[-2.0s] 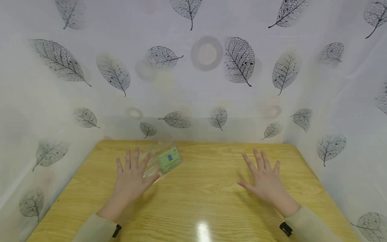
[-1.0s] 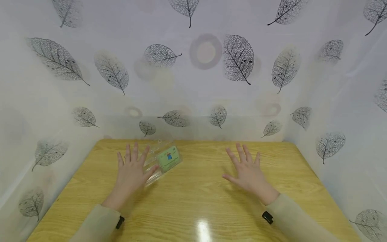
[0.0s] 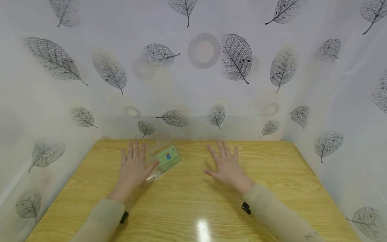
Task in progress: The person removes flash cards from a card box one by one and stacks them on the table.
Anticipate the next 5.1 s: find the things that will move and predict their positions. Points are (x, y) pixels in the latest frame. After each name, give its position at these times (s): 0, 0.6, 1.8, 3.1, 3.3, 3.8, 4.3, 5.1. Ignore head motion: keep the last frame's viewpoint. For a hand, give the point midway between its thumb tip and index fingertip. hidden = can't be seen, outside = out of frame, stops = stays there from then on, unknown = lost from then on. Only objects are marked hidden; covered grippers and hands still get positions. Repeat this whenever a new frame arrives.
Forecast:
clear plastic card box: (163, 158) (163, 158) hidden (190, 167) (192, 167) (198, 170) (202, 172) (204, 174)
green Thanksgiving Day flash card: (167, 158) (168, 158) hidden (193, 171) (195, 171) (200, 174) (205, 176) (206, 178)
right hand: (206, 158) (198, 156) unknown

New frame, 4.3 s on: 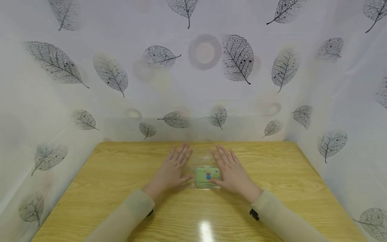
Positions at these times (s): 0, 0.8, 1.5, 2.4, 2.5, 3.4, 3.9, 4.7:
right hand: (210, 166) (213, 168) (216, 166) (226, 161) (226, 162) (222, 169) (220, 172) (220, 172)

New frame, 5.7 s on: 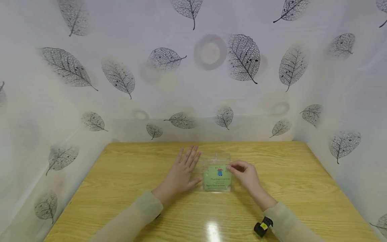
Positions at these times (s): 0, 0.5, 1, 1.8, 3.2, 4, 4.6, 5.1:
green Thanksgiving Day flash card: (220, 176) (222, 171) (228, 170) (242, 167) (248, 174) (249, 178) (249, 178) (246, 180)
right hand: (228, 167) (231, 163) (237, 159) (250, 157) (255, 165) (256, 167) stops

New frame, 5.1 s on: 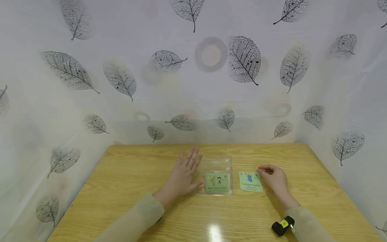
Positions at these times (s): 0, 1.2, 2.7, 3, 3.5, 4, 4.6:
right hand: (259, 170) (257, 167) (242, 168) (239, 168) (235, 171) (231, 173) (230, 173)

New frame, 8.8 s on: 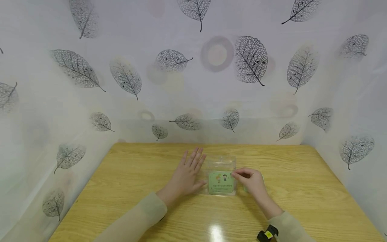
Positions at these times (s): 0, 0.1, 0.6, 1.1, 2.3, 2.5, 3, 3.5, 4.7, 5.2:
green April Fool's Day flash card: (221, 181) (222, 181) (224, 179) (227, 176) (236, 174) (238, 173) (244, 173) (248, 173) (254, 178) (255, 180)
right hand: (233, 174) (233, 173) (235, 172) (237, 169) (247, 165) (249, 165) (254, 164) (259, 165) (264, 170) (265, 171)

